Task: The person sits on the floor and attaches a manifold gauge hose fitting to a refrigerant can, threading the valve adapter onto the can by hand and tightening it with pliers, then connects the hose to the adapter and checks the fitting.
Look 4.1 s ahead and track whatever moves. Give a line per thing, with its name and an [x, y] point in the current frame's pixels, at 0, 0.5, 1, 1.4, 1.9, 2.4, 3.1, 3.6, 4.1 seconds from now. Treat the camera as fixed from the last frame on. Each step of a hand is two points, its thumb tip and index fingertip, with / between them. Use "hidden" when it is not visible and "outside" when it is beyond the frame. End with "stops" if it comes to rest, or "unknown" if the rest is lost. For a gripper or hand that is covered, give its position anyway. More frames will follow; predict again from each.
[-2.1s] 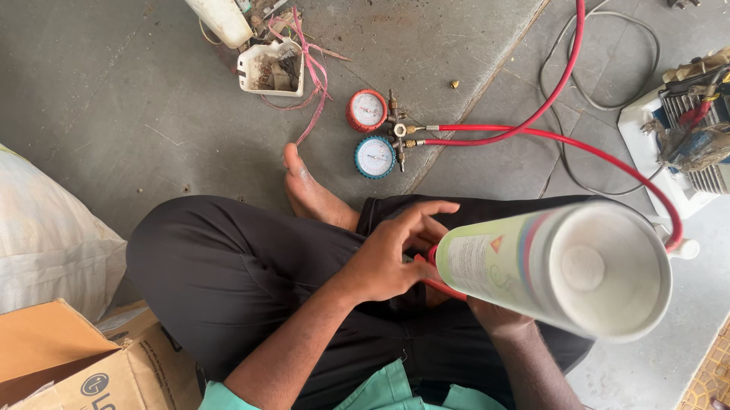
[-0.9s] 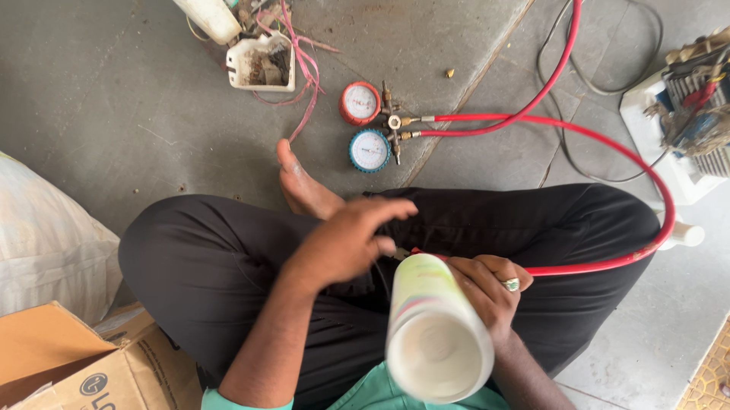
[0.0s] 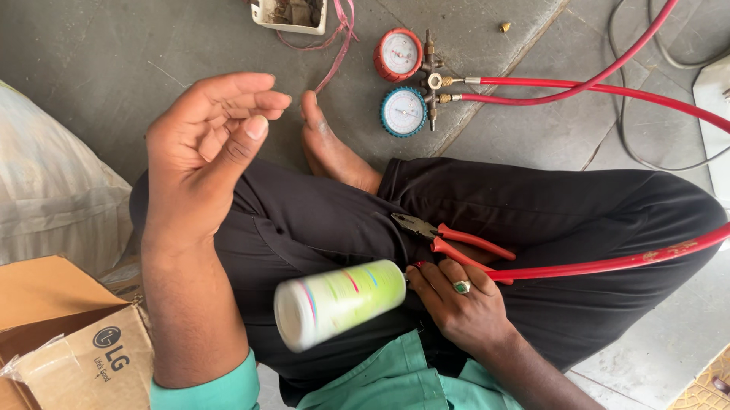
green and white refrigerant can with red valve: [340, 303] [346, 289] [353, 297] stops
red-handled pliers: [441, 238] [441, 238] [441, 238] [442, 239] [444, 230] [498, 229] [487, 205] [492, 198] [492, 200]
manifold gauge set with red and blue dials: [411, 83] [411, 83] [411, 83] [411, 83] [410, 82] [414, 80] [437, 74] [440, 77] [438, 84]
red charging hose: [719, 122] [729, 127] [718, 179] [714, 167] stops
left hand: [264, 122]/[265, 91] [277, 121]/[276, 93] [335, 110]/[345, 67] [420, 76]/[423, 60] [431, 103]/[392, 101] [426, 78]/[381, 68] [435, 81]/[424, 81] [435, 84]/[428, 87] [437, 87]/[432, 84]
right hand: [422, 283]/[411, 267] [434, 299]/[419, 263] [451, 327]/[433, 288] [488, 273]/[491, 270] [475, 264]/[479, 254] [500, 302]/[487, 284] [475, 263]/[447, 219] [471, 261]/[451, 220] [466, 251]/[461, 221]

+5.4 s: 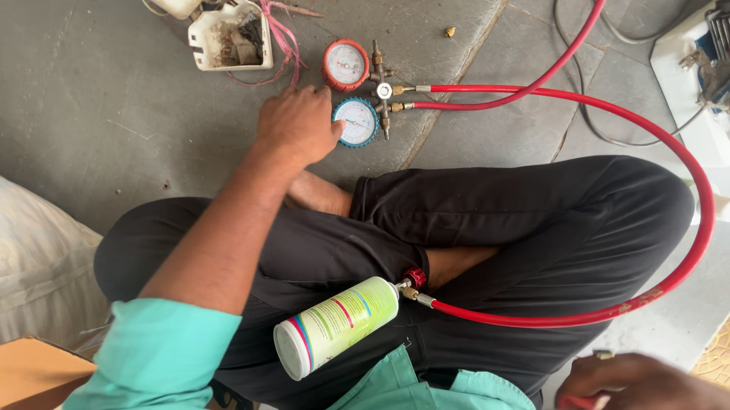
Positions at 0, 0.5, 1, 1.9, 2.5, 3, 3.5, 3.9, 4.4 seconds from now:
green and white refrigerant can with red valve: [336, 326] [336, 326] [336, 326] [492, 327] [646, 268] [678, 233] [638, 244] [615, 244] [394, 209]
red-handled pliers: [576, 402] [518, 361] [514, 353] stops
red charging hose: [696, 169] [696, 169] [648, 154] [672, 159] [665, 130] [659, 118] [657, 133] [662, 69] [685, 107]
left hand: [344, 123]/[322, 94] [299, 107]/[284, 54] [303, 115]/[290, 64] [291, 107]/[277, 55] [293, 107]/[277, 56] [294, 111]/[280, 62] [294, 111]/[279, 63] [294, 114]/[283, 65] [290, 116]/[275, 65]
right hand: outside/[585, 409] [552, 386]/[539, 362] [428, 323]/[442, 296] [461, 271]/[457, 245] [596, 251]/[606, 218] [605, 254]/[615, 216] [587, 256]/[595, 215] [568, 225]/[575, 181] [455, 203]/[460, 195]

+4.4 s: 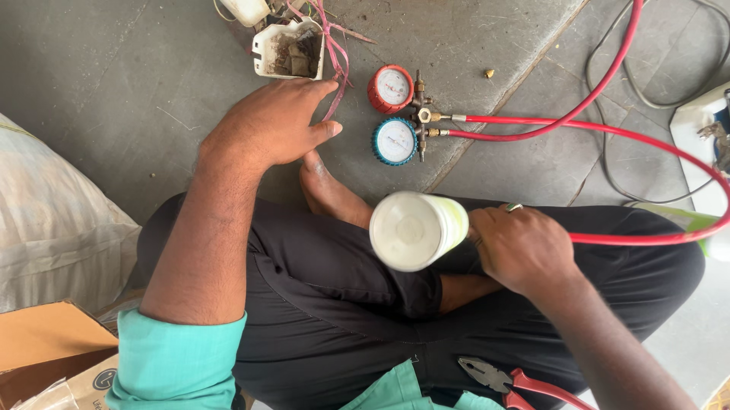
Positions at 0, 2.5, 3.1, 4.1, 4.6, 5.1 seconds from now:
green and white refrigerant can with red valve: [420, 229] [397, 208] [401, 229] [419, 246] [422, 237] [421, 236]
red charging hose: [713, 173] [705, 153] [727, 161] [717, 149] [713, 154] [711, 154]
left hand: [335, 128]/[327, 81] [394, 208]/[426, 161] [387, 224]/[409, 188] [400, 284]/[441, 198] [423, 256]/[453, 189] [412, 237]/[442, 189]
right hand: [475, 232]/[481, 225] [429, 218]/[427, 217] [452, 222]/[458, 219] [458, 223]/[463, 216] stops

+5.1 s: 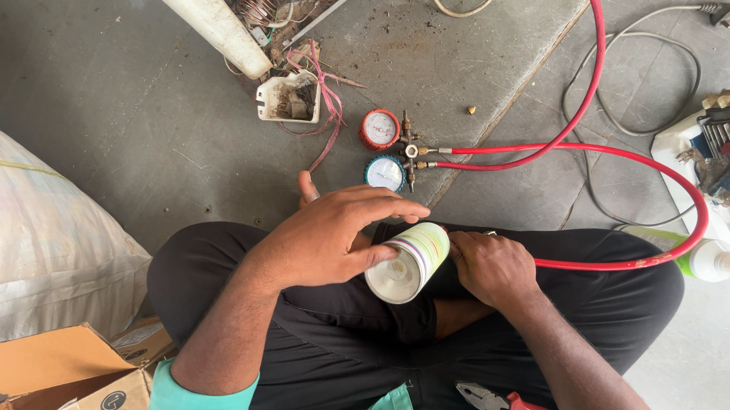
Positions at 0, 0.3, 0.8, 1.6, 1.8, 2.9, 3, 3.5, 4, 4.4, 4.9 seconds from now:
green and white refrigerant can with red valve: [409, 262] [411, 272] [412, 263] [407, 272] [408, 271] [400, 286] stops
red charging hose: [679, 179] [682, 178] [679, 179] [684, 175] [684, 174] [689, 172] [690, 168] stops
left hand: [396, 262]/[422, 217] [402, 290]/[438, 226] [401, 264]/[425, 215] [406, 305]/[429, 249] [405, 282]/[423, 229] [421, 279]/[414, 274] [423, 276]/[413, 265] [422, 283]/[417, 279] [418, 283]/[413, 284] [415, 276]/[414, 272] [415, 282]/[418, 276]

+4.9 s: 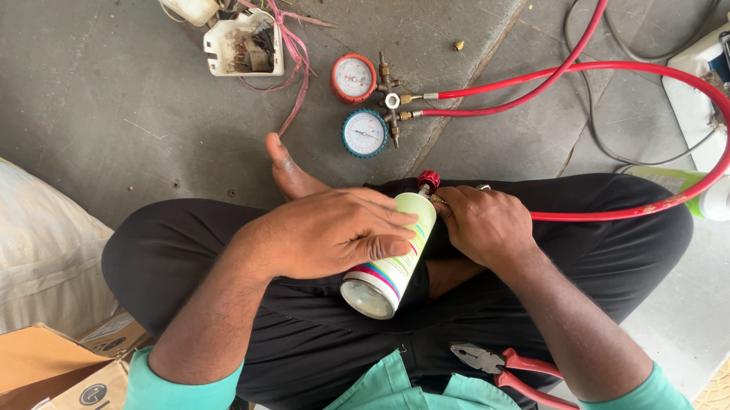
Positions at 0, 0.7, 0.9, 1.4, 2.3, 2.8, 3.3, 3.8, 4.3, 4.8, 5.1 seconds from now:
red charging hose: [709, 90] [704, 86] [705, 85] [698, 82] [695, 78] [692, 78] [695, 79] [714, 88] [704, 82] [699, 78] [697, 75]
left hand: [399, 250]/[405, 240] [404, 251]/[409, 229] [407, 251]/[408, 232] [407, 238]/[399, 215] [411, 234]/[402, 209] [417, 250]/[405, 234] [389, 209]/[370, 180] [404, 244]/[407, 205] [413, 233]/[412, 211] [415, 239]/[422, 229] [389, 219]/[367, 222]

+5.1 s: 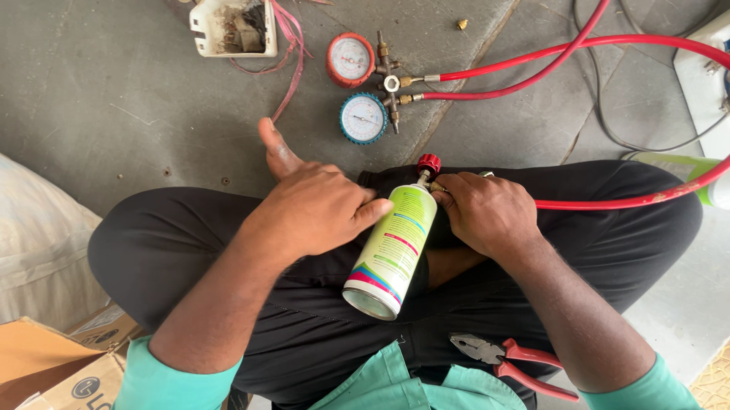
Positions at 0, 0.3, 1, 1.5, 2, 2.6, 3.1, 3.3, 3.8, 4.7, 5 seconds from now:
red charging hose: [716, 55] [716, 52] [702, 45] [699, 43] [695, 42] [698, 43] [663, 196] [660, 196] [660, 196] [655, 199] [652, 199]
left hand: [388, 208]/[365, 211] [420, 233]/[426, 229] [399, 217]/[387, 197] [415, 227]/[407, 221] [413, 254]/[411, 250] [431, 240]/[426, 226] [437, 221]/[432, 207] [440, 242]/[453, 226] [447, 231]/[460, 178] [430, 303]/[466, 259] [439, 283]/[456, 228]

